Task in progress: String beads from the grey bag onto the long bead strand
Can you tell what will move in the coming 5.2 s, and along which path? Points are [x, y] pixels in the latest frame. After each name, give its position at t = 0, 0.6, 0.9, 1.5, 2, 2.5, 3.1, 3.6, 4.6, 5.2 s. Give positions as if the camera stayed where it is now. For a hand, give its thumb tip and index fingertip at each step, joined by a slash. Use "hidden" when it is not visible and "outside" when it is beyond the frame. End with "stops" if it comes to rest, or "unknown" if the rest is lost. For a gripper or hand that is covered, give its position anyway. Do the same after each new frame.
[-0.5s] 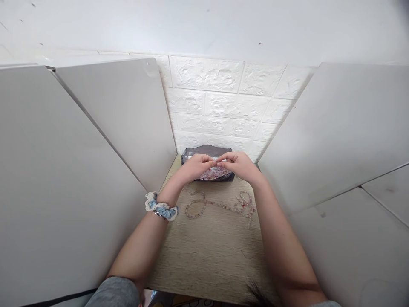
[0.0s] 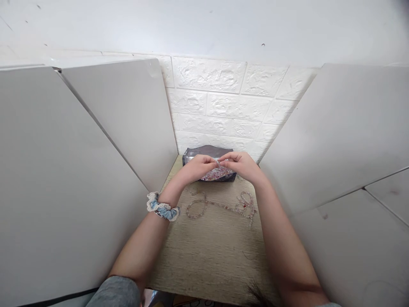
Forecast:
left hand: [220, 164]/[217, 171] [220, 164]/[218, 170] [219, 163]/[217, 170] [220, 163]/[217, 169] [219, 163]/[218, 169] [220, 164]/[217, 170] [222, 165]/[219, 171] [223, 158]/[223, 171] [219, 154]/[220, 159] [218, 154]/[219, 160]
right hand: [222, 163]/[218, 163] [222, 164]/[217, 164] [221, 164]/[216, 164] [223, 163]/[218, 162] [222, 164]/[218, 163] [220, 164]/[217, 164] [220, 165]/[223, 168] [223, 158]/[222, 163] [228, 152]/[226, 148] [230, 155]/[230, 150]

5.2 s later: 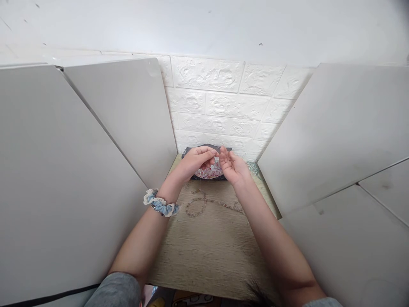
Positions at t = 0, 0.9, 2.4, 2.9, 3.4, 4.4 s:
left hand: [217, 152]/[218, 159] [219, 156]/[218, 162] [218, 159]/[220, 164] [218, 159]/[219, 165] [220, 160]/[220, 166] [218, 157]/[216, 165]

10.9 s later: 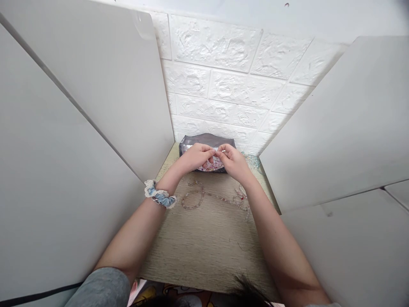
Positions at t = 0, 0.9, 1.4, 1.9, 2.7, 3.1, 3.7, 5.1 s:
right hand: [218, 153]/[218, 155] [220, 151]/[220, 153] [223, 150]/[224, 149] [230, 149]/[229, 145] [224, 147]/[225, 149] [222, 146]/[222, 146] [220, 148]/[220, 146] [217, 150]/[216, 149]

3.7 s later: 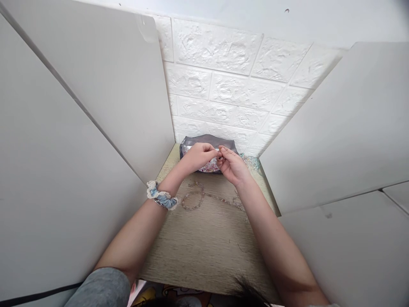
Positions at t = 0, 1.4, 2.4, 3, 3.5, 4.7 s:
right hand: [221, 149]/[221, 148] [218, 151]/[217, 150] [219, 151]/[217, 150] [217, 151]/[217, 151] [218, 152]/[217, 151] [219, 150]/[220, 156]

